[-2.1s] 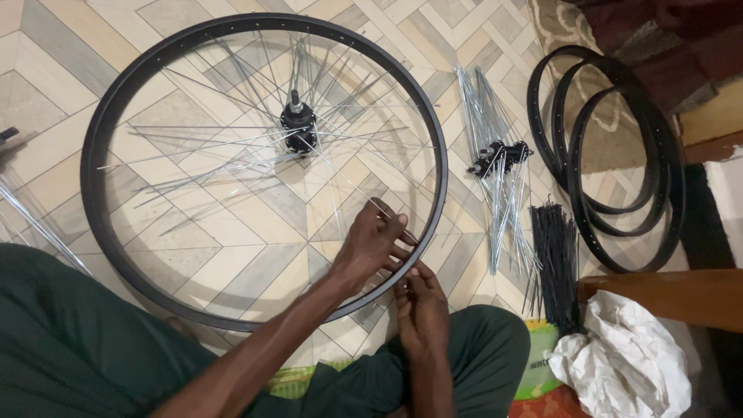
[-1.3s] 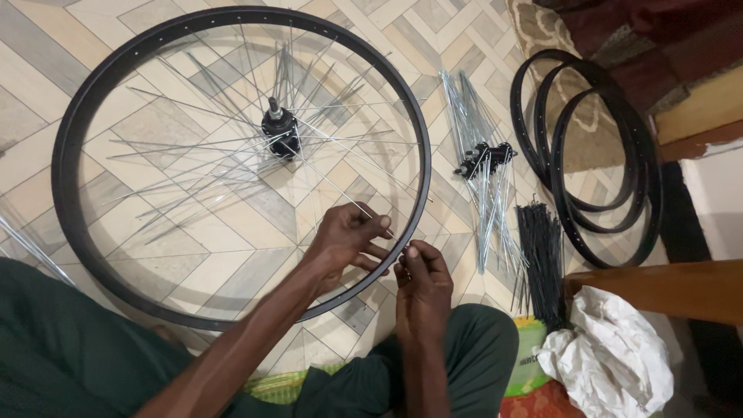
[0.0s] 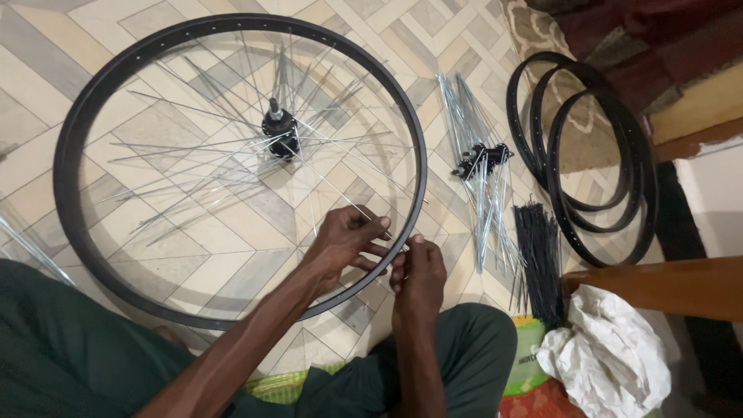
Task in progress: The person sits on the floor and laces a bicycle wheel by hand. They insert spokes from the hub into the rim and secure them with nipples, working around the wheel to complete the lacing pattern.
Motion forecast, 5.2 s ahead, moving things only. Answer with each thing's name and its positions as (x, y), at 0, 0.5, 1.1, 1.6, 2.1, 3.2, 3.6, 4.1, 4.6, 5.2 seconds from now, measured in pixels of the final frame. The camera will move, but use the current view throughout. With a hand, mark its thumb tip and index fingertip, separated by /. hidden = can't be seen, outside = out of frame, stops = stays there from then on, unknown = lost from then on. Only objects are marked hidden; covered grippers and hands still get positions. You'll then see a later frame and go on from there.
left hand: (387, 220)/(383, 230) (387, 220)/(382, 231) (339, 236)/(313, 202) (372, 248)/(371, 253) (392, 222)/(385, 226) (392, 212)/(386, 220) (394, 215)/(387, 222) (393, 215)/(387, 221) (398, 219)/(379, 221) (407, 228)/(418, 194)
right hand: (419, 239)/(407, 245) (413, 239)/(409, 235) (408, 228)/(393, 243) (417, 217)/(402, 231) (430, 258)/(425, 249) (421, 253)/(428, 247) (417, 252)/(426, 246) (416, 249)/(425, 243) (415, 249)/(417, 242) (411, 249)/(413, 241)

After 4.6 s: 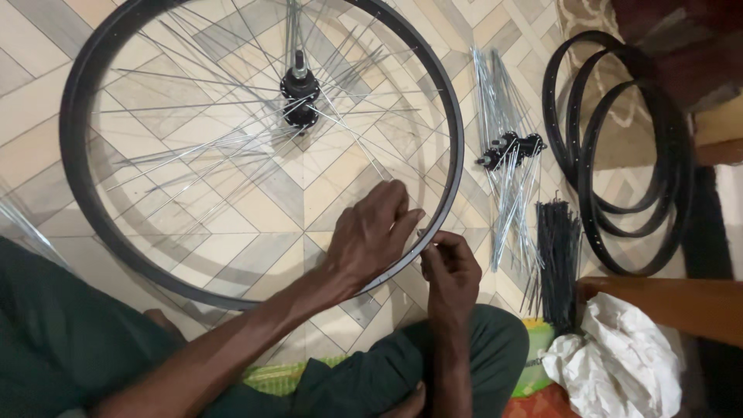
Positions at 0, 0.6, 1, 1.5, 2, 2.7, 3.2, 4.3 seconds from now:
left hand: (415, 214)/(393, 214) (424, 226)/(439, 188) (420, 229)/(437, 177) (419, 216)/(400, 220) (425, 220)/(426, 205) (409, 202)/(396, 181) (400, 199)/(394, 206) (406, 207)/(399, 219)

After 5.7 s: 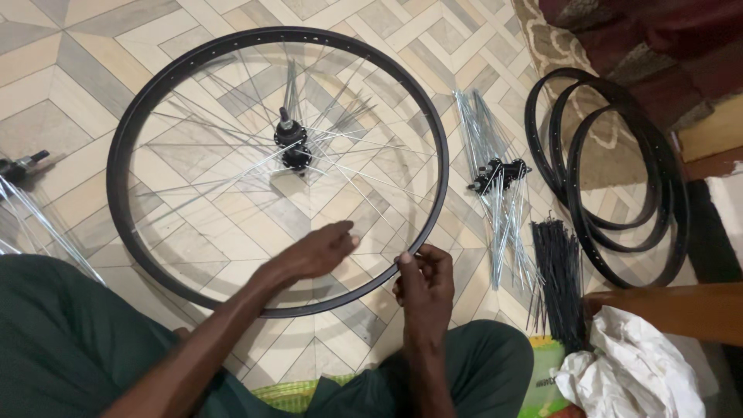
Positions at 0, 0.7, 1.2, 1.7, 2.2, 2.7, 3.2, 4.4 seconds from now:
left hand: (357, 239)/(344, 221) (285, 133)/(288, 123) (271, 155)/(274, 145) (281, 165)/(274, 145) (293, 184)/(280, 171) (314, 177)/(320, 181) (271, 169)/(262, 151) (249, 179)/(265, 164)
right hand: (406, 256)/(414, 252) (405, 256)/(415, 251) (411, 255)/(425, 247) (387, 269)/(394, 253) (404, 261)/(409, 248) (408, 259)/(412, 246) (407, 259)/(413, 248) (405, 260)/(407, 251)

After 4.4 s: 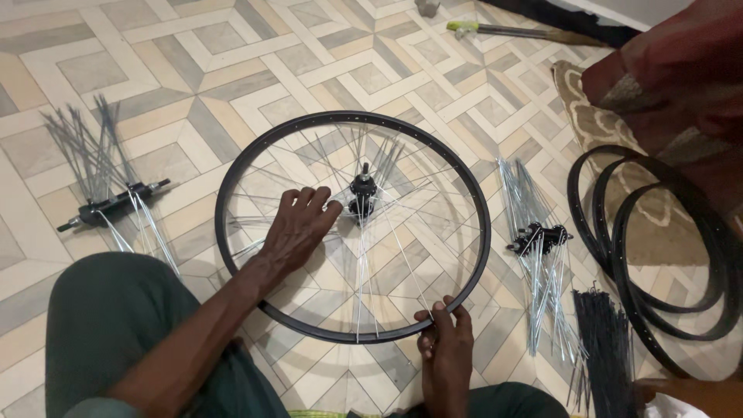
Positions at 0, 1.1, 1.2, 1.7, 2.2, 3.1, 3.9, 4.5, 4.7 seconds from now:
partly laced bicycle wheel with black rim: (360, 209) (355, 211) (353, 210) (355, 213) (358, 212) (363, 211) (365, 213) (364, 222) (363, 226)
left hand: (315, 220)/(330, 209) (328, 214)/(330, 208) (325, 215)/(327, 211) (368, 231)/(358, 241) (392, 264)/(403, 246) (405, 261)/(372, 264) (444, 300)/(443, 292) (456, 303)/(454, 292) (457, 291)/(456, 287)
right hand: (440, 305)/(442, 299) (438, 307)/(442, 301) (440, 303)/(444, 297) (446, 303)/(446, 297) (453, 305)/(453, 294) (470, 309)/(459, 312) (476, 314)/(458, 313) (467, 336)/(464, 317) (473, 334)/(472, 328)

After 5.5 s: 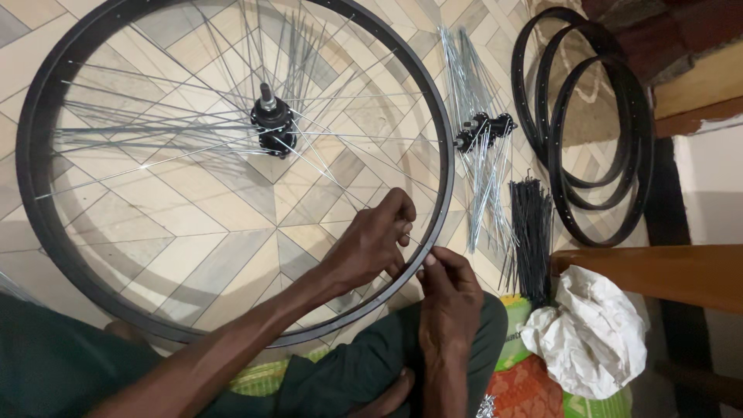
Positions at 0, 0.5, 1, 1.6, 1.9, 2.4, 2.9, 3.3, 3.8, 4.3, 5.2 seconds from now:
partly laced bicycle wheel with black rim: (269, 142) (267, 143) (267, 144) (261, 139) (262, 137) (278, 137) (276, 136) (279, 133) (287, 135) (281, 130) (278, 131)
left hand: (408, 225)/(407, 225) (404, 226)/(403, 224) (397, 239)/(402, 223) (412, 240)/(415, 217) (415, 242)/(417, 218) (411, 237)/(419, 209) (419, 222)/(417, 208) (420, 231)/(420, 207) (425, 235)/(426, 214) (368, 231)/(346, 219) (381, 240)/(363, 235)
right hand: (432, 259)/(436, 251) (427, 257)/(433, 250) (424, 258)/(433, 249) (413, 264)/(417, 252) (411, 262)/(412, 253) (411, 252)/(419, 238) (411, 245)/(412, 237) (413, 243)/(415, 234) (417, 243)/(419, 236) (417, 243)/(419, 233) (418, 235)/(419, 226)

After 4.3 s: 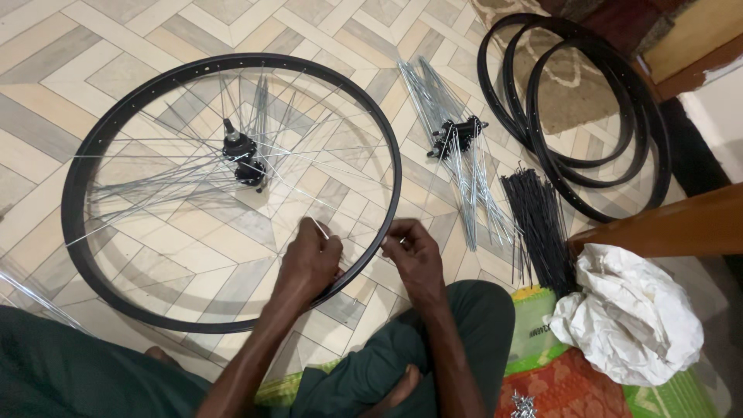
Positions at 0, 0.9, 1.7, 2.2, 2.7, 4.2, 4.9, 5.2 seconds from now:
partly laced bicycle wheel with black rim: (246, 172) (242, 174) (236, 183) (234, 184) (231, 190) (230, 189) (230, 180) (232, 178)
left hand: (336, 238)/(319, 234) (344, 242)/(332, 242) (343, 220)/(338, 225) (344, 217)/(338, 222) stops
right hand: (385, 241)/(386, 232) (383, 234)/(383, 226) (411, 245)/(408, 234) (395, 251)/(394, 243) (377, 256)/(384, 249) stops

